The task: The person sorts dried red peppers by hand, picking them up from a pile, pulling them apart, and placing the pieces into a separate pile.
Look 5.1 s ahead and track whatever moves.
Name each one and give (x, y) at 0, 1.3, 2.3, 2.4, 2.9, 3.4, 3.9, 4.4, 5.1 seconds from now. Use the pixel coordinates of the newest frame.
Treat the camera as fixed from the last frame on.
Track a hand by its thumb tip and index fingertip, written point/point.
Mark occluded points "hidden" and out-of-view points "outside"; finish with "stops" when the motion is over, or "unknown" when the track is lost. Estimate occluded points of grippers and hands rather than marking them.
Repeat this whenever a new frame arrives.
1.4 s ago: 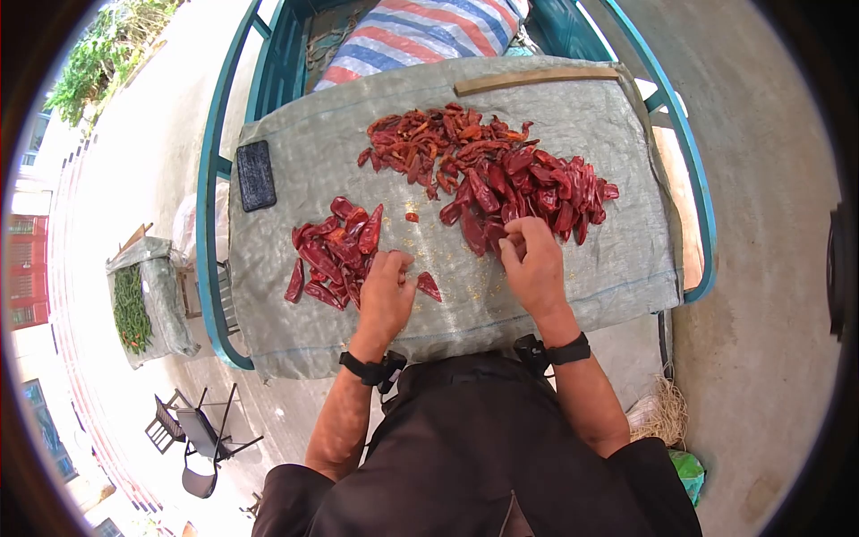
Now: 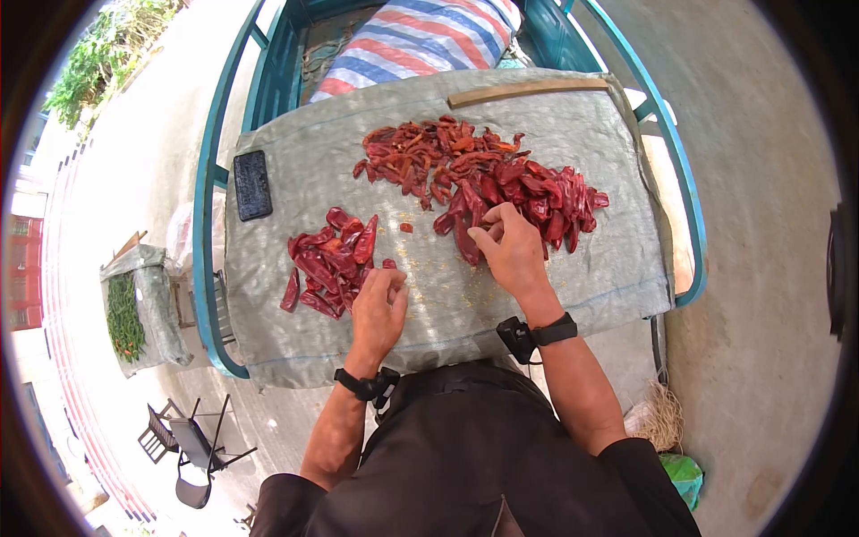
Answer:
small dried red pepper: (389, 266) (438, 273) (458, 269) (458, 269) (457, 264) hidden hidden hidden hidden
slim dried red pepper: hidden (372, 278) (379, 270) (385, 268) (434, 273) stops
short dried red pepper: hidden (387, 316) (387, 316) (387, 316) (387, 316) (387, 316) (392, 318) (421, 276) (488, 254)
left hand: (404, 292)/(401, 280) (434, 285)/(430, 284) (375, 283)/(368, 271) (383, 283)/(374, 269) (416, 292)/(413, 283) (367, 297)/(364, 287) (385, 305)/(387, 297) (423, 290)/(419, 289) (367, 309)/(355, 306)
right hand: (476, 234)/(493, 224) (442, 287)/(452, 286) (463, 284)/(474, 280) (461, 285)/(473, 281) (441, 292)/(458, 293) (479, 273)/(496, 270) (476, 275)/(493, 271) (437, 301)/(447, 298) (483, 265)/(496, 257)

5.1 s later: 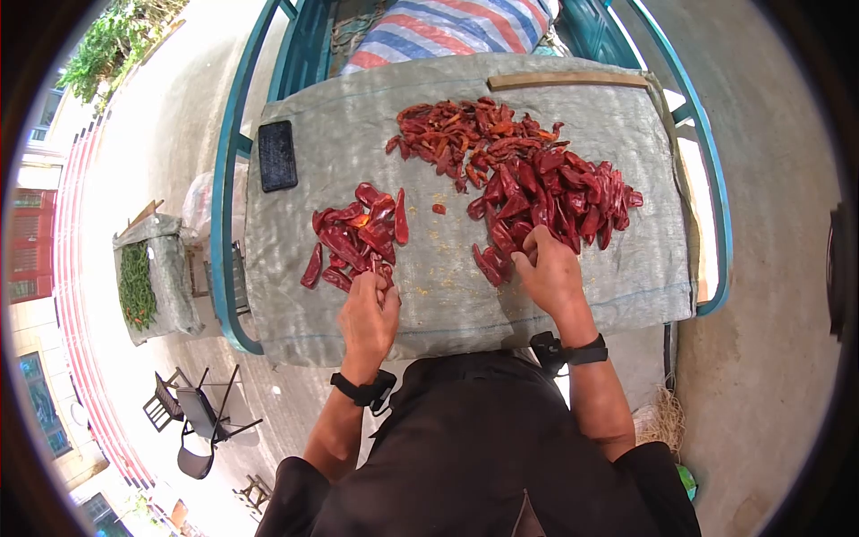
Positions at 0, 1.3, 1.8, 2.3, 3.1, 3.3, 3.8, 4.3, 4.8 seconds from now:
long dried red pepper: (401, 217) (401, 217) (401, 217) (401, 217) (448, 251) (444, 254) (449, 245) (469, 241) (490, 237)
wide dried red pepper: hidden hidden hidden hidden hidden (420, 264) (420, 269) (399, 270) (414, 276)
left hand: (394, 291)/(382, 287) (446, 286)/(446, 286) (429, 290)/(427, 287) (408, 279)/(405, 260) (435, 279)/(441, 257) (421, 275)/(415, 251) (424, 283)/(414, 275) (410, 277)/(399, 278) (426, 284)/(421, 276)
right hand: (518, 254)/(531, 248) (491, 279)/(500, 273) (570, 232)/(578, 231) (561, 239)/(570, 234) (513, 263)/(521, 256) (483, 287)/(487, 272) (448, 270)/(443, 252) (436, 261)/(434, 255) (498, 243)/(504, 236)

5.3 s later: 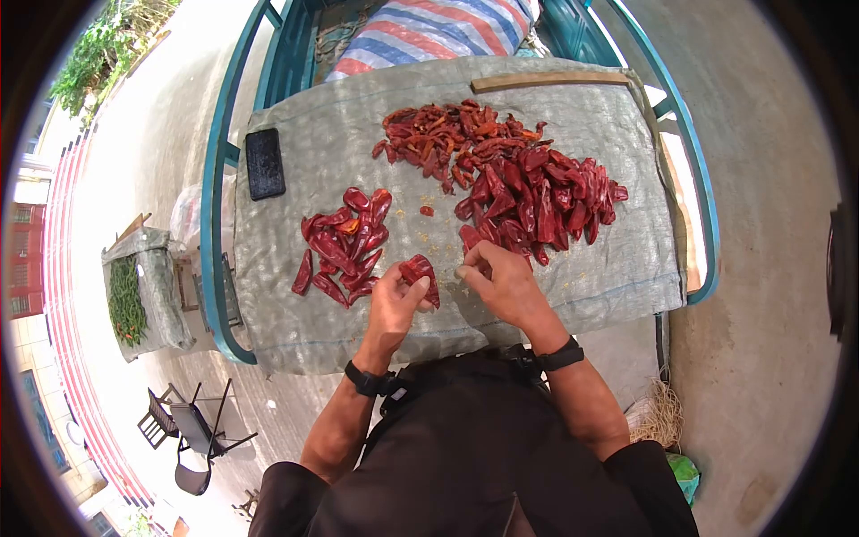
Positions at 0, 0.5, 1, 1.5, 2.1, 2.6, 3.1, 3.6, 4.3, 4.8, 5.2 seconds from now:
wide dried red pepper: (419, 274) (431, 269) (488, 233) (487, 234) (487, 234) hidden hidden hidden hidden hidden hidden
glossy red pepper with pale end: (380, 204) (380, 204) (380, 204) (380, 204) (392, 207) (415, 215) (416, 222) (409, 226) (482, 238) (555, 193) (544, 192)
pointed dried red pepper: hidden hidden hidden hidden hidden (427, 275) (435, 285) (431, 280) (479, 301) (470, 303) (471, 297)
dark red dried pepper: hidden hidden hidden hidden hidden (437, 248) (448, 254) (483, 234) hidden hidden hidden
left hand: (427, 278)/(427, 272) (438, 278)/(438, 266) (422, 280)/(424, 273) (378, 246)/(381, 215) (387, 239)/(391, 231) (416, 257)/(411, 237) (419, 264)/(413, 241) (412, 263)/(403, 243) (468, 290)/(467, 264) (463, 285)/(459, 263) (461, 278)/(455, 259)
right hand: (464, 272)/(475, 265) (448, 298)/(457, 296) (499, 257)/(512, 259) (497, 257)/(510, 256) (491, 264)/(503, 263) (460, 265)/(467, 259) (440, 270)/(440, 264) (494, 250)/(507, 248) (478, 261)/(485, 272) (554, 208)/(563, 218) (542, 217)/(553, 223)

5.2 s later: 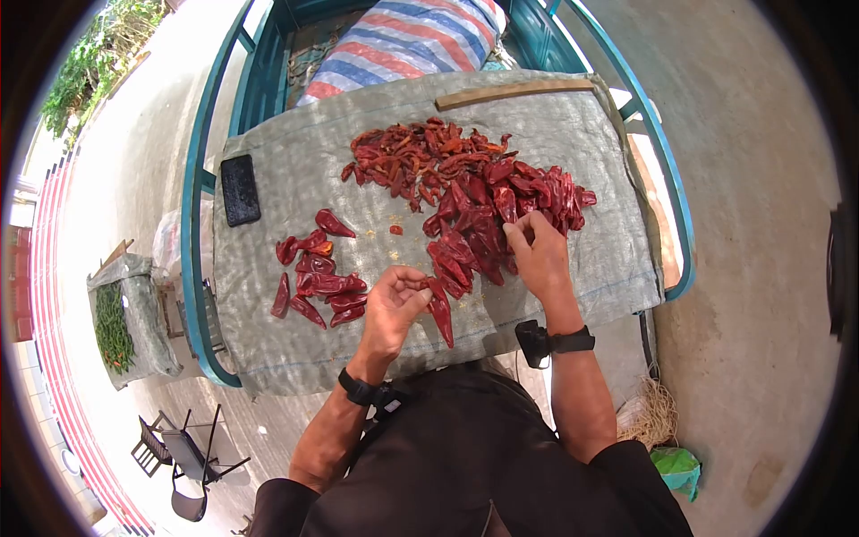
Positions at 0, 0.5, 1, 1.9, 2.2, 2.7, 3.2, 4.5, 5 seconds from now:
pointed dried red pepper: (440, 311) (438, 290) (492, 237) (453, 263) (540, 224) hidden hidden hidden hidden
broad tapered red pepper: hidden hidden hidden (339, 282) (339, 282) (339, 282) (339, 282) (409, 281) (405, 307)
left hand: (429, 293)/(422, 276) (425, 281)/(415, 262) (422, 283)/(423, 274) (443, 297)/(440, 285) (421, 299)/(420, 289) (370, 307)/(363, 294) (323, 293)/(322, 276) (391, 311)/(386, 282) (387, 333)/(379, 306)
right hand: (507, 229)/(518, 233) (437, 301)/(450, 291) (492, 245)/(505, 246) (461, 279)/(474, 280) (536, 230)/(548, 232) (511, 233)/(519, 234) (455, 267)/(465, 262) (434, 259)/(424, 269) (414, 275)/(398, 274)

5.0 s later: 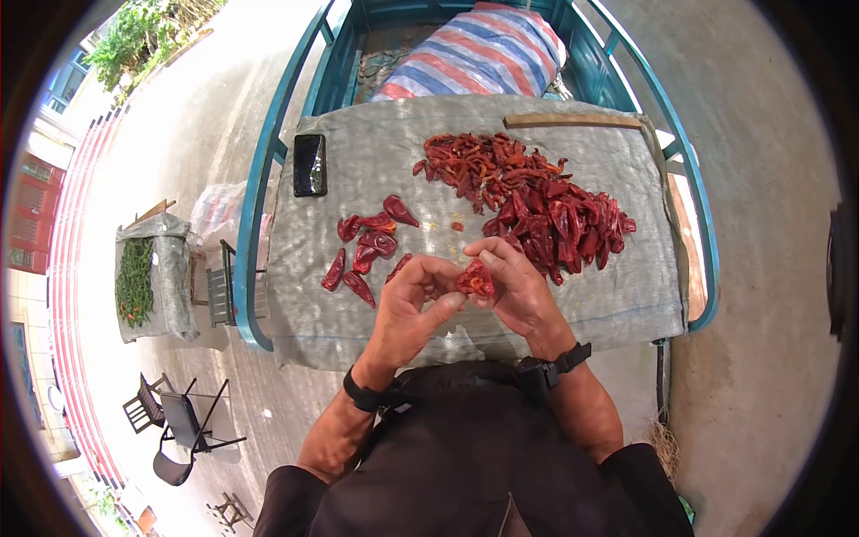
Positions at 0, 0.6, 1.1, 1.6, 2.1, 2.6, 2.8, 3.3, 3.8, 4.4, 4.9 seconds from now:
broad tapered red pepper: (475, 281) (436, 271) (457, 263) (498, 246) (472, 257) (459, 261) stops
narrow pointed red pepper: (419, 273) (419, 273) (419, 273) (419, 273) (411, 281) (425, 274) (453, 279) (460, 284) (502, 257) hidden hidden
small dried red pepper: (404, 292) (404, 292) (404, 292) (404, 292) (404, 292) hidden hidden hidden hidden (412, 291) (456, 278)
left hand: (460, 297)/(456, 273) (424, 264)/(419, 268) (451, 280)/(444, 278) (415, 281)/(408, 274) (403, 297)/(396, 270) (420, 287)/(412, 274) (436, 292)/(435, 284) (450, 296)/(443, 273) (431, 287)/(420, 268) (407, 300)/(403, 285) (455, 298)/(448, 284)
right hand: (488, 253)/(471, 251) (457, 276)/(447, 288) (463, 282)/(469, 285) (505, 260)/(511, 267) (506, 263)/(513, 254) (476, 295)/(482, 279) (464, 294)/(468, 276) (474, 290)/(475, 289) (490, 283)/(505, 270) (496, 280)/(504, 268) (458, 288)/(465, 276)

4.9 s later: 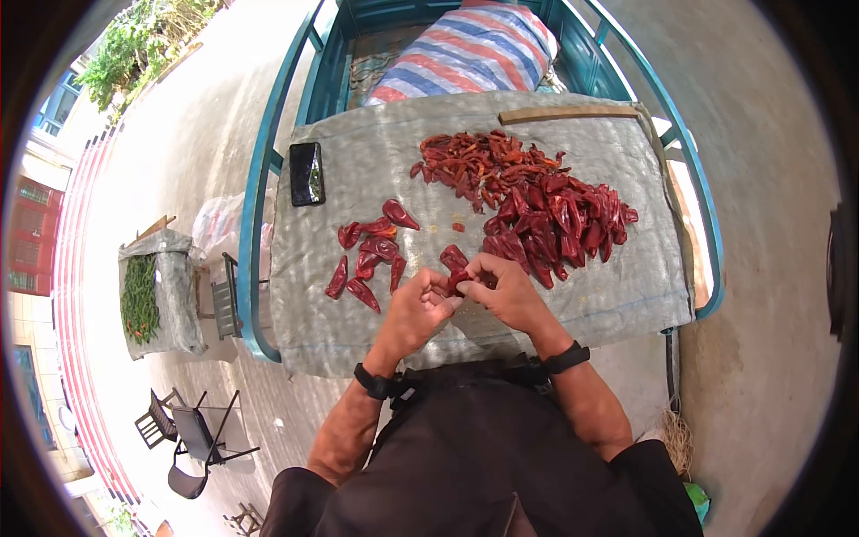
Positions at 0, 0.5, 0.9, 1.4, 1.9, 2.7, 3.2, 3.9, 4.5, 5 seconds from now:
small dried red pepper: (459, 281) (489, 272) (475, 284) (483, 283) (493, 271) (516, 248) (526, 253) (512, 256) (495, 261) (497, 259)
slim dried red pepper: (397, 273) (403, 268) (455, 278) (462, 280) (475, 275) (495, 255) (509, 252) (494, 255) (483, 268) (484, 268)
bunch of red and orange peppers: (378, 242) (378, 242) (378, 242) (378, 242) (378, 242) (378, 242) (390, 244) (410, 245) (447, 252) (449, 257)
left hand: (459, 301)/(451, 286) (401, 286)/(395, 272) (451, 289)/(444, 278) (463, 297)/(457, 290) (465, 304)/(462, 294) (380, 270)/(376, 246) (389, 255)/(392, 229) (405, 239)/(401, 227) (442, 248)/(438, 231) (441, 258)/(442, 236)
right hand: (461, 290)/(467, 278) (495, 263)/(504, 267) (478, 278)/(484, 276) (467, 294)/(463, 283) (473, 280)/(481, 279) (497, 256)/(507, 245) (507, 259)/(519, 249) (488, 262)/(496, 256) (465, 277)/(468, 272) (470, 268)/(475, 267)

